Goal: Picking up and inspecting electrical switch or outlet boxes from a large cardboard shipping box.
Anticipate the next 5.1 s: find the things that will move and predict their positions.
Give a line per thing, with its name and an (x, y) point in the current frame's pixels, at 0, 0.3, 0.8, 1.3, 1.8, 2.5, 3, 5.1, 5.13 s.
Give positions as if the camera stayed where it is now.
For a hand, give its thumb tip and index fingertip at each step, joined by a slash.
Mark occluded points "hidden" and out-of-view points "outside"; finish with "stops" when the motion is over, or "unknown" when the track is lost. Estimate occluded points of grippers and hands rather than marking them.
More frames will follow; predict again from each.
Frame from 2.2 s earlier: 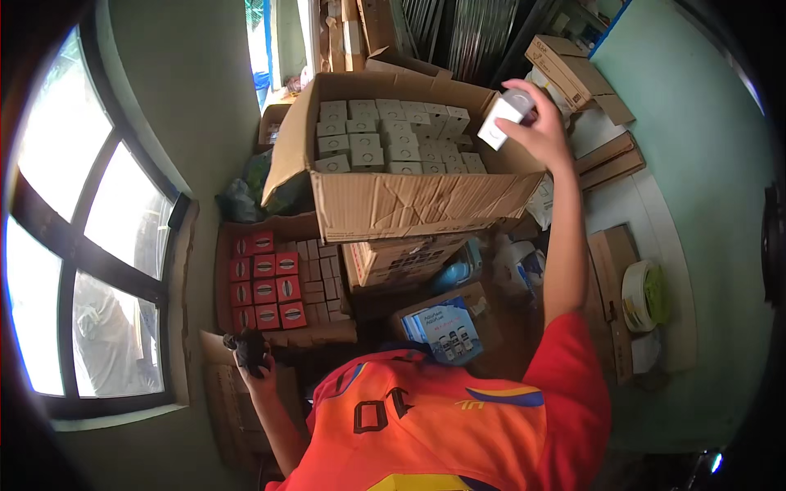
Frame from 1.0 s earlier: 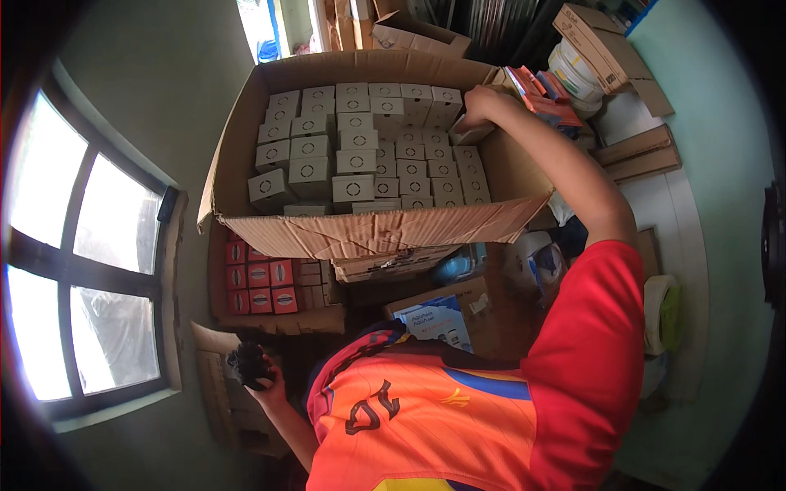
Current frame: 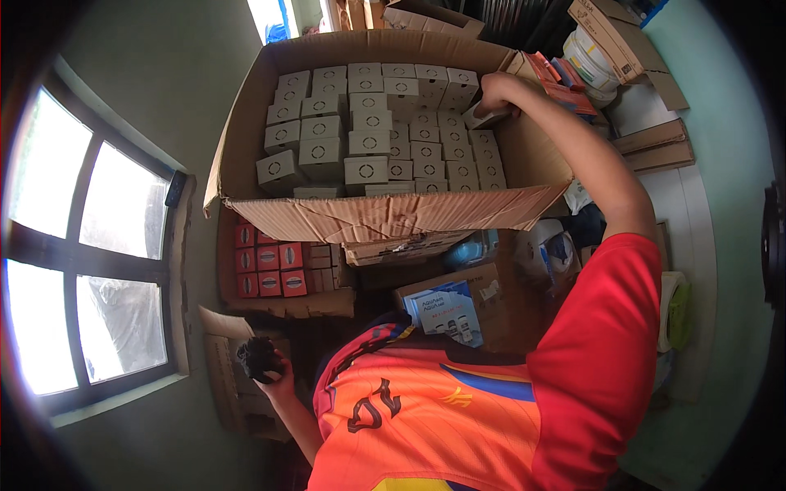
black cleaning cloth: (259, 358) (258, 360) (265, 352) (266, 356) (267, 351) (266, 363) (268, 350) (278, 365) (278, 365)
left hand: (249, 360)/(257, 343) (250, 360)/(258, 344) (253, 355)/(263, 340) (256, 359)/(263, 346) (256, 354)/(264, 342) (257, 366)/(265, 355) (256, 352)/(265, 344) (269, 369)/(276, 359) (269, 369)/(276, 359)
right hand: (483, 115)/(504, 107) (483, 116)/(502, 107) (486, 129)/(491, 102) (479, 117)/(485, 107) (479, 119)/(480, 118) (472, 123)/(483, 117) (484, 111)/(491, 109) (455, 123)/(457, 117) (454, 123)/(456, 116)

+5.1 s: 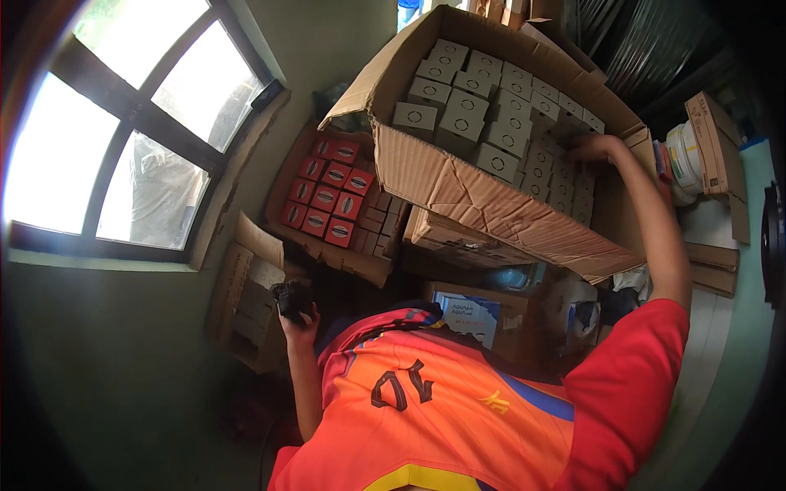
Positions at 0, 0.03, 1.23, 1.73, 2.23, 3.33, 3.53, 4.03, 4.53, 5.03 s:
white electrical switch box: hidden hidden hidden (580, 153) (626, 158) (347, 279) (324, 302) (327, 294) (316, 291) (319, 279)
black cleaning cloth: (295, 301) (295, 301) (297, 311) (296, 315) (298, 277) (308, 301) (302, 267) (290, 257) (283, 254) (282, 283)
left hand: (284, 301)/(295, 294) (284, 300)/(295, 294) (288, 310)/(297, 303) (285, 311)/(299, 305) (282, 281)/(296, 269) (306, 309)/(308, 276) (304, 277)/(306, 255) (289, 263)/(285, 260) (282, 260)/(280, 257) (278, 278)/(278, 276)
right hand: (565, 160)/(566, 154) (564, 159)/(566, 154) (568, 165)/(567, 151) (594, 151)/(598, 133) (653, 180)/(658, 157) (376, 284)/(370, 262) (349, 276)/(359, 249) (338, 277)/(352, 250) (338, 275)/(347, 249) (333, 273)/(347, 244)

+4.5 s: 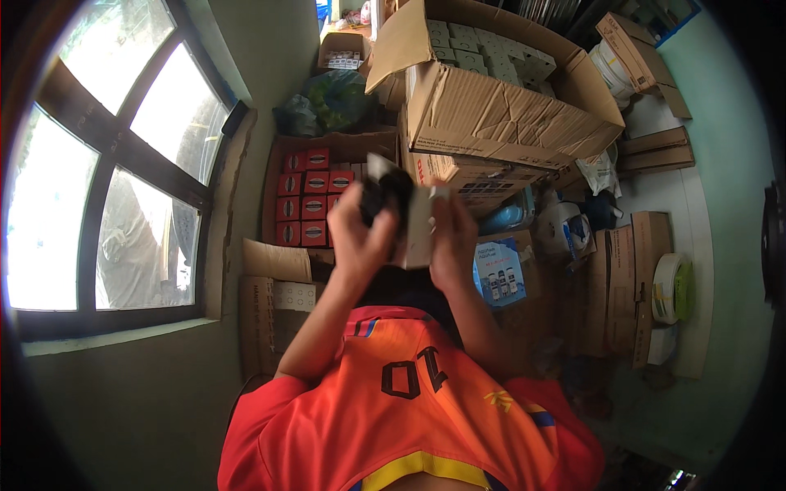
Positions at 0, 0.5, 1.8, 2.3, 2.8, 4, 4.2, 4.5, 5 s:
white electrical switch box: (419, 227) (425, 209) (426, 228) (386, 266) (375, 245) (372, 267) (379, 287) (393, 291) (407, 253)
black cleaning cloth: (386, 195) (397, 221) (397, 246) (322, 217) (316, 216) (349, 200) (375, 219) (411, 237) (439, 213)
left hand: (388, 200)/(381, 202) (393, 217)/(389, 217) (387, 233)/(389, 228) (326, 223)/(335, 213) (335, 223)/(331, 206) (332, 194)/(361, 192) (358, 211)/(383, 203) (387, 220)/(406, 213) (384, 230)/(417, 240)
right hand: (444, 195)/(435, 178) (447, 189)/(439, 170) (435, 216)/(432, 187) (394, 241)/(384, 218) (393, 208)/(385, 186) (372, 260)/(382, 229) (372, 256)/(403, 208) (388, 243)/(404, 214) (445, 209)/(452, 196)

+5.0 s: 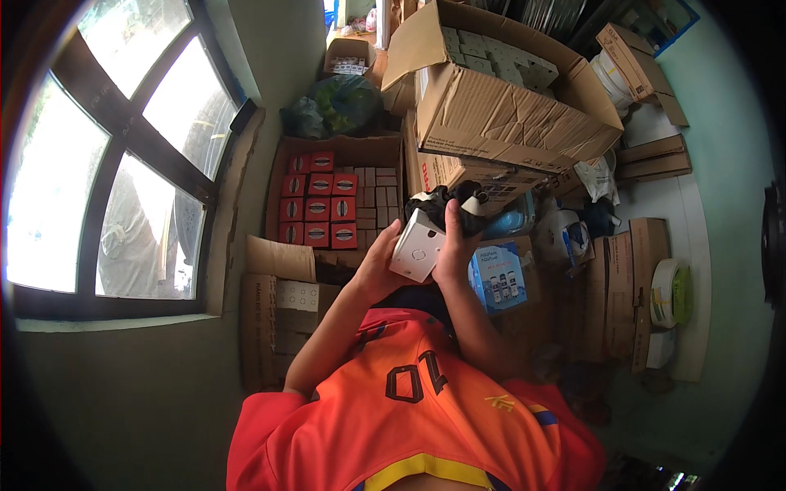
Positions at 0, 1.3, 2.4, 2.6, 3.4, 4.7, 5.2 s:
white electrical switch box: (418, 247) (379, 224) (386, 217) (421, 231) (440, 208) (446, 214) (448, 198)
black cleaning cloth: (450, 207) (465, 208) (414, 218) (446, 196) (477, 202) (482, 200) (470, 217)
left hand: (395, 223)/(427, 235) (403, 241)/(371, 203) (416, 238)/(389, 201) (434, 245)/(412, 203) (454, 225)/(441, 185) (467, 226)/(453, 191) (465, 223)/(450, 180)
right hand: (457, 202)/(462, 192) (474, 197)/(471, 186) (411, 228)/(414, 211) (437, 214)/(442, 195) (471, 206)/(477, 189) (473, 217)/(484, 198) (473, 223)/(481, 204)

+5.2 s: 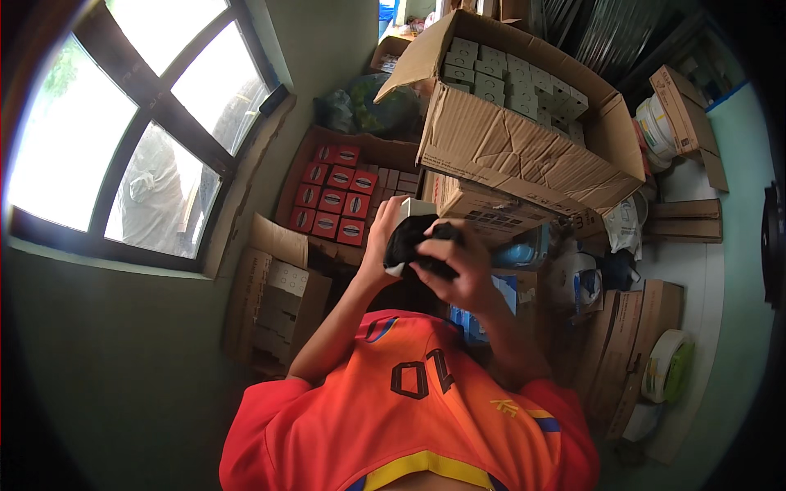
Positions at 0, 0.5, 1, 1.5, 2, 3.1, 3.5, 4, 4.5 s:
white electrical switch box: (416, 221) (422, 254) (424, 260) (427, 266) (422, 271) hidden hidden (437, 261) (442, 249)
black cleaning cloth: (420, 247) (445, 229) (428, 249) (454, 230) (451, 259) (417, 249) (409, 261) (398, 252) (406, 247)
left hand: (429, 249)/(421, 204) (434, 259)/(428, 216) (435, 270)/(428, 229) (430, 272)/(426, 233) (431, 273)/(431, 228) (442, 283)/(409, 216) (414, 261)/(412, 242) (386, 242)/(401, 228) (404, 243)/(391, 216)
right hand: (425, 253)/(432, 236) (434, 244)/(446, 226) (430, 255)/(440, 238) (453, 236)/(464, 222) (420, 297)/(454, 232) (406, 274)/(435, 223) (427, 298)/(435, 231) (440, 267)/(441, 244) (437, 260)/(448, 237)

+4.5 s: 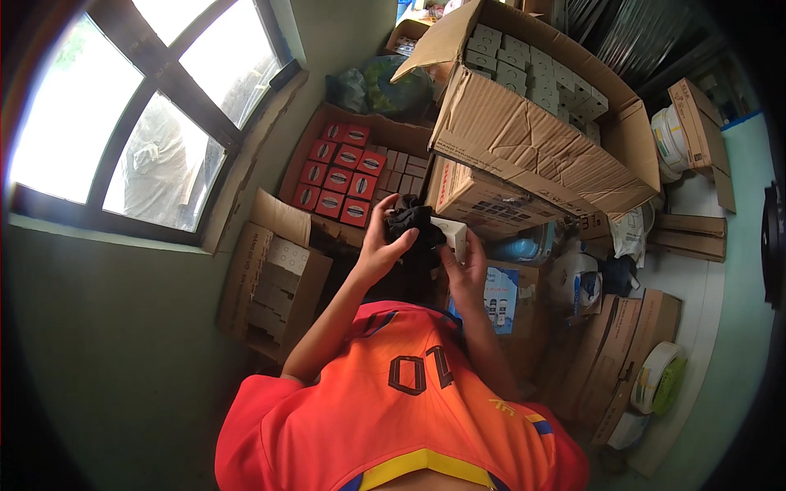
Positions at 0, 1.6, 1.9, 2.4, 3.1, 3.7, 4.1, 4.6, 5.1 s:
white electrical switch box: (450, 238) (434, 249) (448, 234) (479, 229) (472, 208) (459, 231) (470, 215) (475, 203) (448, 231)
black cleaning cloth: (413, 233) (417, 219) (424, 222) (450, 227) (456, 248) (440, 204) (447, 219) (451, 242) (429, 201)
left hand: (411, 229)/(400, 200) (417, 198)/(408, 188) (431, 202)/(410, 203) (449, 212)/(428, 217) (456, 221)/(432, 228) (444, 206)/(424, 213) (446, 210)/(423, 214) (453, 221)/(431, 225) (438, 202)/(418, 210)
right hand: (444, 249)/(456, 226) (458, 222)/(457, 203) (470, 212)/(460, 195) (499, 210)/(493, 190) (501, 201)/(495, 180) (495, 197)/(486, 178) (501, 199)/(491, 177) (504, 198)/(495, 177) (483, 198)/(472, 180)

